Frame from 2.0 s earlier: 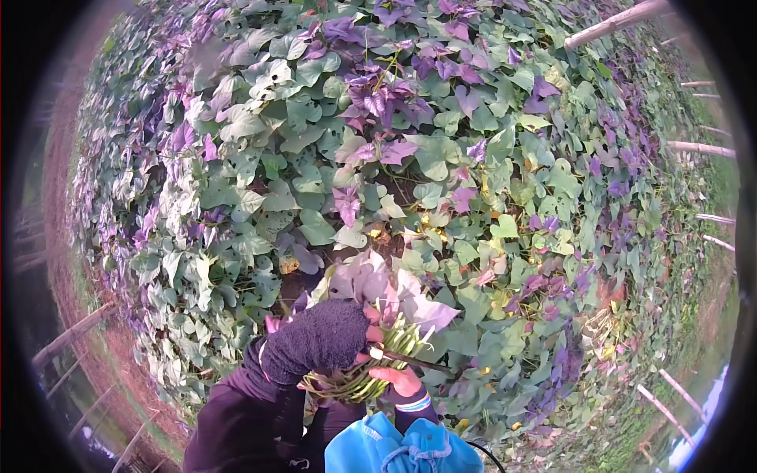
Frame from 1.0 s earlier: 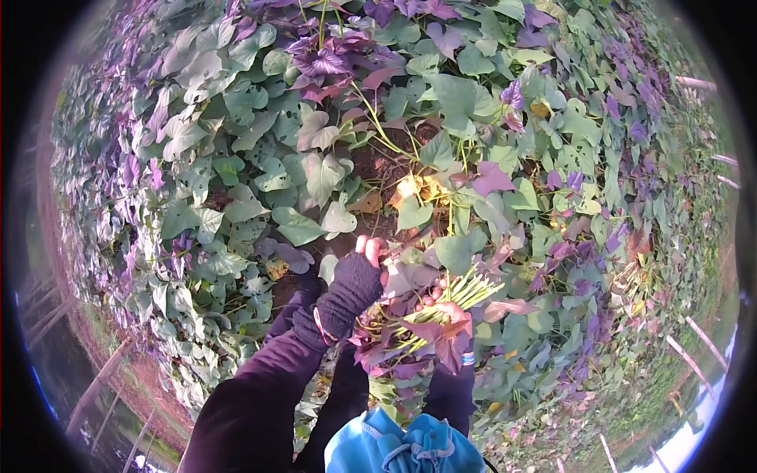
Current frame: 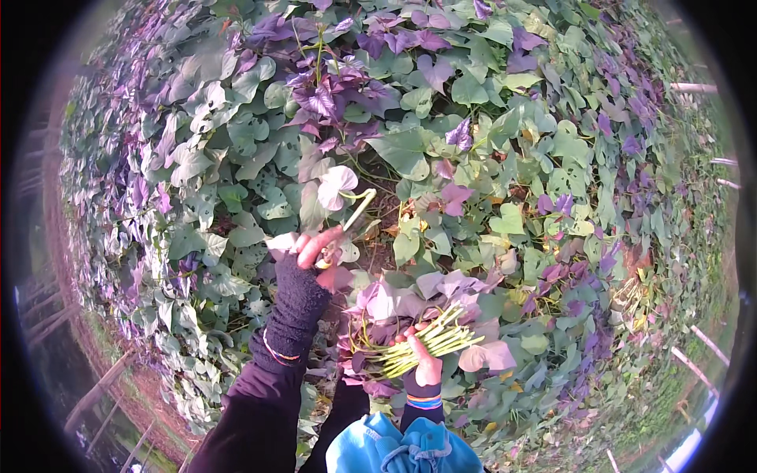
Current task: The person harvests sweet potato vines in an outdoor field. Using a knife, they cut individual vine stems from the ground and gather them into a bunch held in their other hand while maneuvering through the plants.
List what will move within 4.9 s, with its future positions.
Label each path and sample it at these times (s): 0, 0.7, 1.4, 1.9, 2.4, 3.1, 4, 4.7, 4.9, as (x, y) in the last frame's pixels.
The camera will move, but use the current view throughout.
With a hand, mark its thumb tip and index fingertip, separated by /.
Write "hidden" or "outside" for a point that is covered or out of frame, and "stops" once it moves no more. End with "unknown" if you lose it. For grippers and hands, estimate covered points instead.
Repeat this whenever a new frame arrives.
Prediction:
knife with black and yellow handle: (337, 242) (322, 143) (330, 139) (410, 297) (370, 201) (279, 220) (279, 163) (262, 289) (266, 321)
bunch of cut sweet potato vines: (416, 335) (386, 310) (413, 298) (448, 300) (425, 345) (379, 307) (431, 311) (424, 318) (374, 308)
left hand: (334, 263)/(335, 238) (325, 157)/(323, 151) (344, 159)/(344, 153) (393, 306)/(400, 285) (381, 220)/(371, 208) (278, 240)/(275, 212) (298, 155)/(299, 140) (278, 304)/(285, 285) (287, 335)/(293, 320)
right hand: (408, 339)/(412, 325) (388, 319)/(392, 311) (415, 284)/(415, 277) (428, 324)/(434, 310) (433, 356)/(430, 339) (380, 321)/(385, 305) (414, 330)/(421, 319) (399, 322)/(400, 319) (365, 319)/(360, 318)

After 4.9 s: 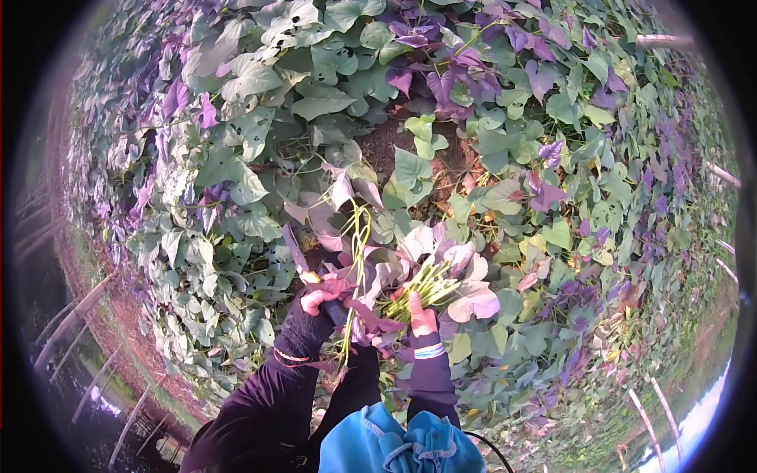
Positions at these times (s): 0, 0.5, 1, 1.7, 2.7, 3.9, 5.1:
knife with black and yellow handle: (310, 276) (340, 268) (275, 257) (353, 268) (334, 317) (308, 299) hidden
bunch of cut sweet potato vines: (423, 281) (424, 309) (426, 332) (426, 343) (410, 349) (442, 341) hidden
left hand: (332, 295)/(341, 280) (346, 289)/(345, 268) (274, 271)/(270, 259) (363, 285)/(352, 273) (358, 332)/(354, 326) (313, 319)/(303, 305) unknown
right hand: (414, 292)/(404, 288) (396, 323)/(393, 325) (400, 360)/(399, 354) (397, 371)/(397, 358) (391, 378)/(385, 369) (408, 369)/(409, 373) unknown

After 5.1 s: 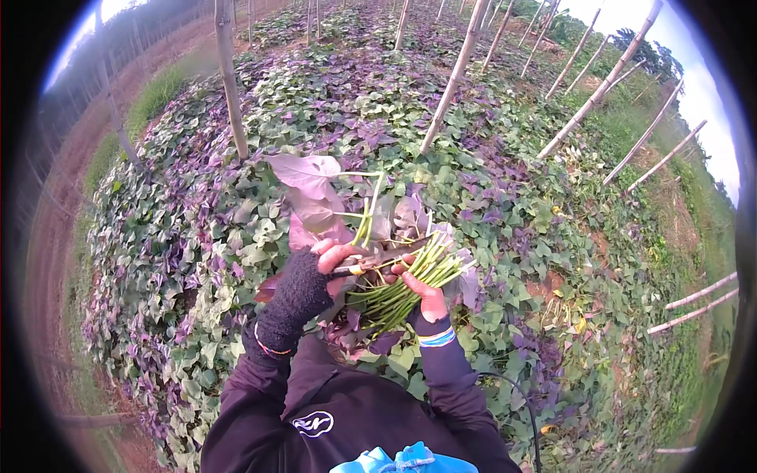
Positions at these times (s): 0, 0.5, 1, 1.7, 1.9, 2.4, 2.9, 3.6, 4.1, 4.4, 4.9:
knife with black and yellow handle: (369, 265) (332, 257) (246, 192) (430, 291) (434, 253) (415, 258) (362, 227) (249, 364) (219, 292) (215, 269) (262, 259)
bunch of cut sweet potato vines: (408, 284) (407, 288) (422, 296) (387, 331) (410, 311) (443, 321) (439, 313) (470, 333) (364, 288) (306, 263) (295, 262)
left hand: (341, 273)/(352, 250) (343, 278)/(342, 260) (255, 216)/(233, 180) (406, 306)/(401, 288) (419, 297)/(413, 280) (414, 288)/(420, 265) (379, 255)/(376, 241) (257, 371)/(253, 368) (227, 297)/(220, 294) (222, 277)/(218, 268) (263, 269)/(259, 261)
right hand: (408, 275)/(405, 260) (411, 285)/(409, 276) (424, 288)/(422, 280) (404, 343)/(381, 301) (407, 336)/(397, 288) (473, 347)/(464, 303) (470, 320)/(474, 282) (488, 298)/(495, 291) (361, 261)/(365, 261) (297, 261)/(300, 264) (292, 267)/(290, 265)

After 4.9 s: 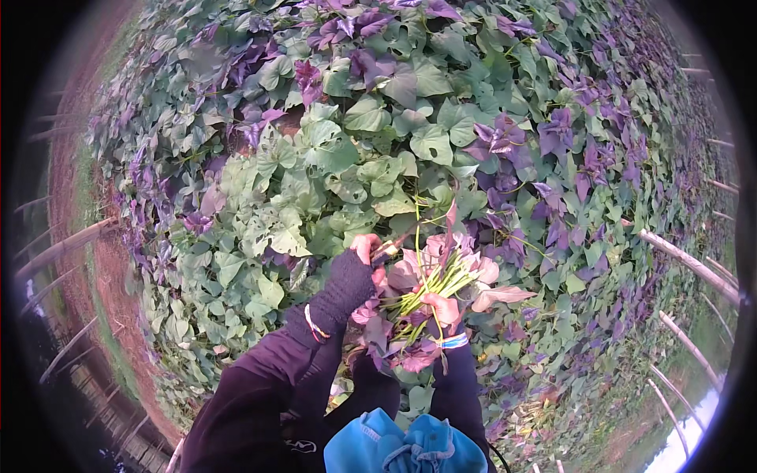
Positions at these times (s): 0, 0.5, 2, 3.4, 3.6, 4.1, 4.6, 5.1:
knife with black and yellow handle: (388, 247) (333, 227) (510, 283) (479, 291) (486, 322) (501, 308) (503, 305) (494, 246)
bunch of cut sweet potato vines: (432, 290) (443, 346) (462, 390) (471, 375) (465, 375) (477, 366) (479, 365) (467, 372)
left hand: (378, 269)/(381, 248) (328, 238)/(329, 227) (502, 307)/(508, 294) (473, 300)/(470, 291) (485, 338)/(481, 330) (494, 320)/(498, 310) (494, 324)/(491, 316) (501, 268)/(505, 258)
right hand: (423, 300)/(421, 280) (434, 360)/(433, 339) (467, 395)/(474, 390) (479, 388)/(483, 372) (462, 391)/(463, 372) (473, 371)/(477, 360) (479, 373)/(484, 357) (461, 372)/(467, 365)

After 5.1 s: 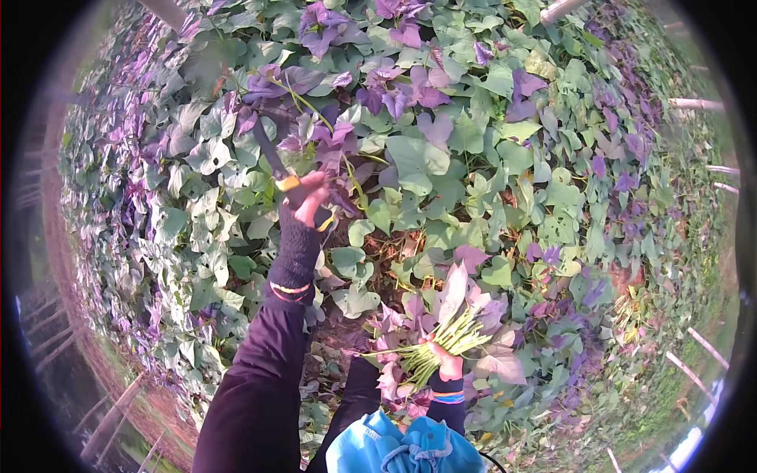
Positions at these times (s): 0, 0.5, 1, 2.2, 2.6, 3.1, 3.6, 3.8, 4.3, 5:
knife with black and yellow handle: (286, 181) (387, 419) (368, 246) (338, 340) (278, 313) (304, 275) (378, 380) (350, 242) (329, 255) (430, 234)
bunch of cut sweet potato vines: (440, 341) (367, 335) (387, 357) (397, 349) (411, 366) (392, 349) (377, 350) (366, 336) (422, 302) (446, 323)
left hand: (326, 194)/(327, 180) (363, 405)/(381, 384) (363, 284)/(367, 269) (339, 350)/(337, 326) (268, 326)/(267, 315) (324, 297)/(318, 283) (346, 367)/(350, 345) (351, 272)/(346, 267) (347, 268)/(344, 262) (389, 244)/(394, 234)
right hand: (430, 345)/(435, 332) (362, 348)/(356, 335) (363, 381)/(362, 366) (380, 372)/(372, 364) (388, 401)/(383, 396) (350, 375)/(357, 358) (373, 389)/(369, 364) (378, 349)/(372, 327) (411, 303)/(409, 299) (426, 346)/(422, 346)

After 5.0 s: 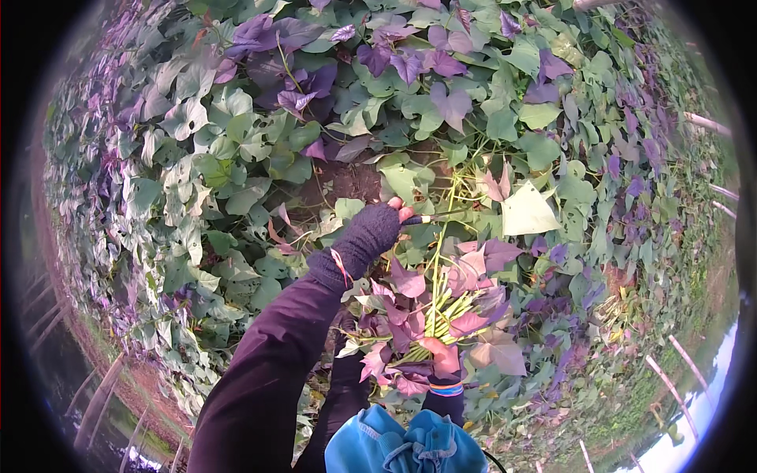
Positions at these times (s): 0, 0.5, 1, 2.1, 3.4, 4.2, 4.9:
knife with black and yellow handle: (428, 219) (399, 235) (401, 319) (331, 339) (259, 208) (282, 227) (361, 405)
bunch of cut sweet potato vines: (438, 317) (412, 328) (401, 315) (349, 252) (372, 306) (303, 325) (368, 319)
left hand: (382, 228)/(388, 216) (398, 264)/(393, 249) (354, 319)/(367, 290) (307, 328)/(321, 300) (284, 221)/(277, 214) (300, 257)/(298, 249) (344, 395)/(368, 383)
right hand: (415, 341)/(410, 339) (391, 360)/(392, 340) (394, 352)/(400, 318) (349, 261)/(351, 252) (362, 322)/(367, 304) (320, 338)/(310, 317) (369, 351)/(357, 335)

